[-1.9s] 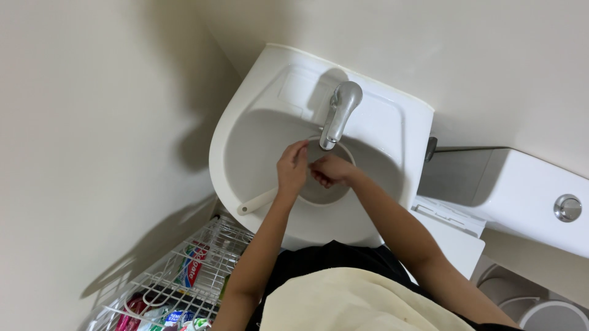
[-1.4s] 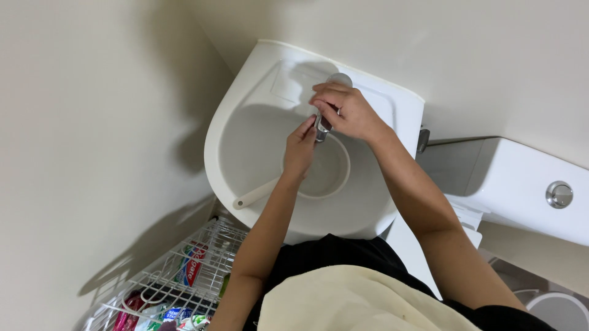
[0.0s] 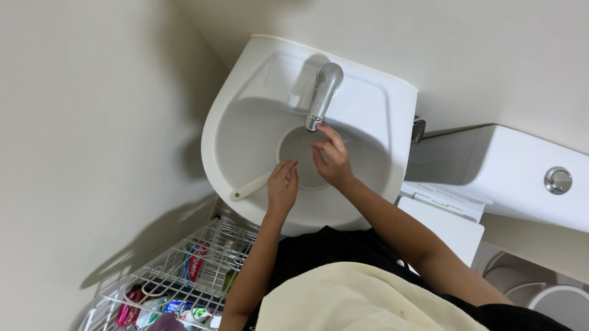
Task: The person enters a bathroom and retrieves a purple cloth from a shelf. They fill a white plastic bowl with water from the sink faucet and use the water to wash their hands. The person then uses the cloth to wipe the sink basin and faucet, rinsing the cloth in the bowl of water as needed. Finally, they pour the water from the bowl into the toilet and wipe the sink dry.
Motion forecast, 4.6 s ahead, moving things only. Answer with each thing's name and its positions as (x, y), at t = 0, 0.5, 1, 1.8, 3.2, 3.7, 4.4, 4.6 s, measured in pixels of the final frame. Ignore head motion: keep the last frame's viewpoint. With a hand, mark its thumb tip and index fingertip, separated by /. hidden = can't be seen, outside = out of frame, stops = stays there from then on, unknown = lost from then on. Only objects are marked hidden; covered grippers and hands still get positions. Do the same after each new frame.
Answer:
left hand: (294, 169)/(297, 159) (296, 164)/(296, 157) (299, 167)/(302, 160) (292, 174)/(295, 166) (230, 196)/(224, 186) (220, 167)/(206, 157) (208, 161)/(202, 149) (206, 160)/(202, 149)
right hand: (315, 145)/(311, 144) (303, 153)/(308, 164) (337, 115)/(339, 92) (376, 109)/(403, 92) (273, 129)/(269, 135) (216, 113)/(215, 102) (212, 138)/(203, 128) (248, 83)/(243, 61)

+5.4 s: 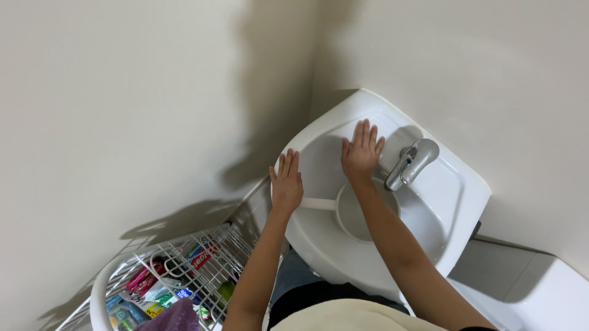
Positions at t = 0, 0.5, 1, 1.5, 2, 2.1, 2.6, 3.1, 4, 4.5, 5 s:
white plastic dipper bowl with long handle: (357, 210) (357, 210) (357, 210) (357, 210) (357, 210) (357, 210) (377, 216) (373, 199) (380, 209) (380, 209) (373, 202)
left hand: (297, 174)/(297, 154) (301, 177)/(298, 155) (302, 182)/(299, 160) (291, 202)/(286, 187) (299, 223)/(291, 203) (298, 220)/(291, 201) (310, 236)/(305, 233) (309, 226)/(305, 214) (296, 194)/(286, 176) (323, 210)/(314, 197) (341, 220)/(340, 203)
right hand: (343, 138)/(360, 121) (357, 114)/(366, 102) (343, 176)/(344, 166) (357, 176)/(350, 180) (305, 144)/(302, 131) (292, 182)/(289, 177) (304, 215)/(296, 203) (369, 190)/(371, 195) (292, 189)/(304, 173) (330, 187)/(323, 189) (374, 195)/(370, 197)

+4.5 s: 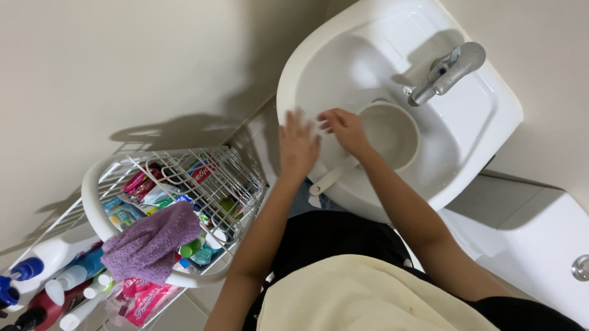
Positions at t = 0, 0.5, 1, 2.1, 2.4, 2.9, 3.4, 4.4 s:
white plastic dipper bowl with long handle: (382, 139) (373, 132) (367, 106) (371, 112) stops
left hand: (319, 138)/(311, 124) (336, 151)/(337, 134) (322, 101)/(333, 84) (327, 156)/(316, 141) (326, 156)/(316, 141) (327, 155)/(315, 138) (330, 154)/(317, 136) (329, 160)/(317, 141)
right hand: (329, 113)/(321, 116) (374, 127)/(369, 129) (363, 106)/(360, 110) (358, 116)/(355, 106) (352, 121)/(352, 105) (348, 122)/(343, 112) (364, 115)/(368, 115) (355, 110)/(349, 102)

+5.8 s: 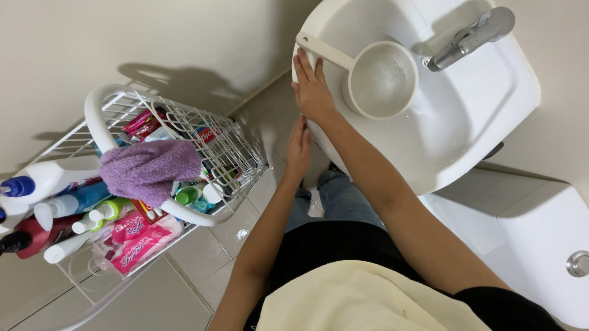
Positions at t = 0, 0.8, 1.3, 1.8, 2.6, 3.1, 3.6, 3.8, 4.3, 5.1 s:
left hand: (308, 133)/(302, 116) (337, 130)/(339, 123) (344, 141)/(341, 139) (315, 125)/(318, 109) (321, 148)/(325, 139) (322, 148)/(320, 137) (318, 136)/(313, 133) (330, 151)/(325, 146) (332, 136)/(322, 139) (345, 141)/(336, 146)
right hand: (293, 87)/(296, 60) (352, 154)/(351, 147) (369, 84)/(369, 95) (313, 136)/(309, 116) (376, 167)/(382, 168) (383, 161)/(391, 171) (343, 181)/(352, 168) (371, 176)/(376, 178) (373, 157)/(381, 168) (344, 105)/(344, 94)

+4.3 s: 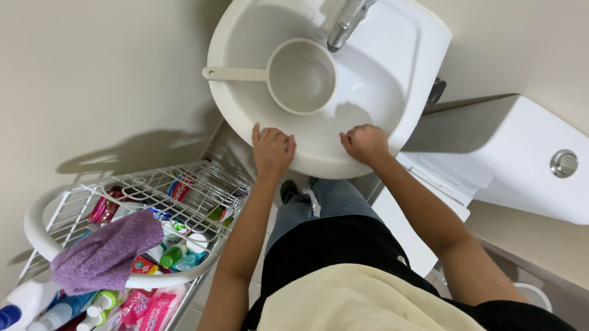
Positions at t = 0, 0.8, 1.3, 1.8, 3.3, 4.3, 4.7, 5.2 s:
left hand: (293, 135)/(286, 142) (306, 136)/(300, 144) (306, 137)/(300, 144) (306, 138)/(300, 145) (295, 132)/(290, 113) (255, 144)/(252, 141) (299, 189)/(301, 170) (274, 151)/(265, 152)
right hand: (341, 136)/(354, 143) (296, 97)/(292, 87) (298, 94)/(287, 82) (303, 94)/(283, 73) (290, 78)/(293, 89) (275, 173)/(281, 155) (322, 163)/(325, 158) (337, 146)/(340, 149)

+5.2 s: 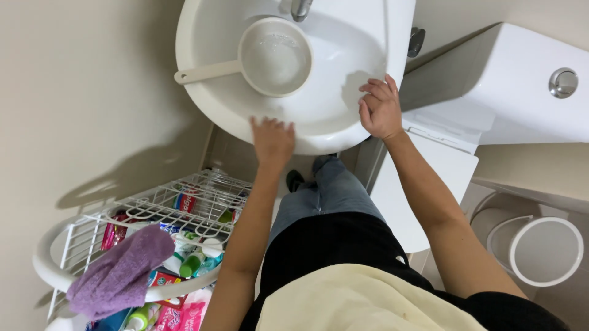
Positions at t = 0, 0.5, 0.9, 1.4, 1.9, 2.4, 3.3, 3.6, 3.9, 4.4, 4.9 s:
left hand: (293, 123)/(284, 127) (339, 111)/(317, 109) (363, 102)/(358, 90) (372, 96)/(369, 83) (360, 87)/(355, 69) (351, 89)/(344, 72) (288, 79)/(284, 65) (291, 88)/(294, 85) (298, 90)/(297, 96) (290, 80)/(290, 70) (277, 89)/(275, 95)
right hand: (359, 101)/(362, 104) (371, 97)/(374, 70) (374, 103)/(374, 73) (370, 107)/(366, 78) (370, 109)/(361, 88) (369, 107)/(359, 98) (363, 104)/(357, 107) stops

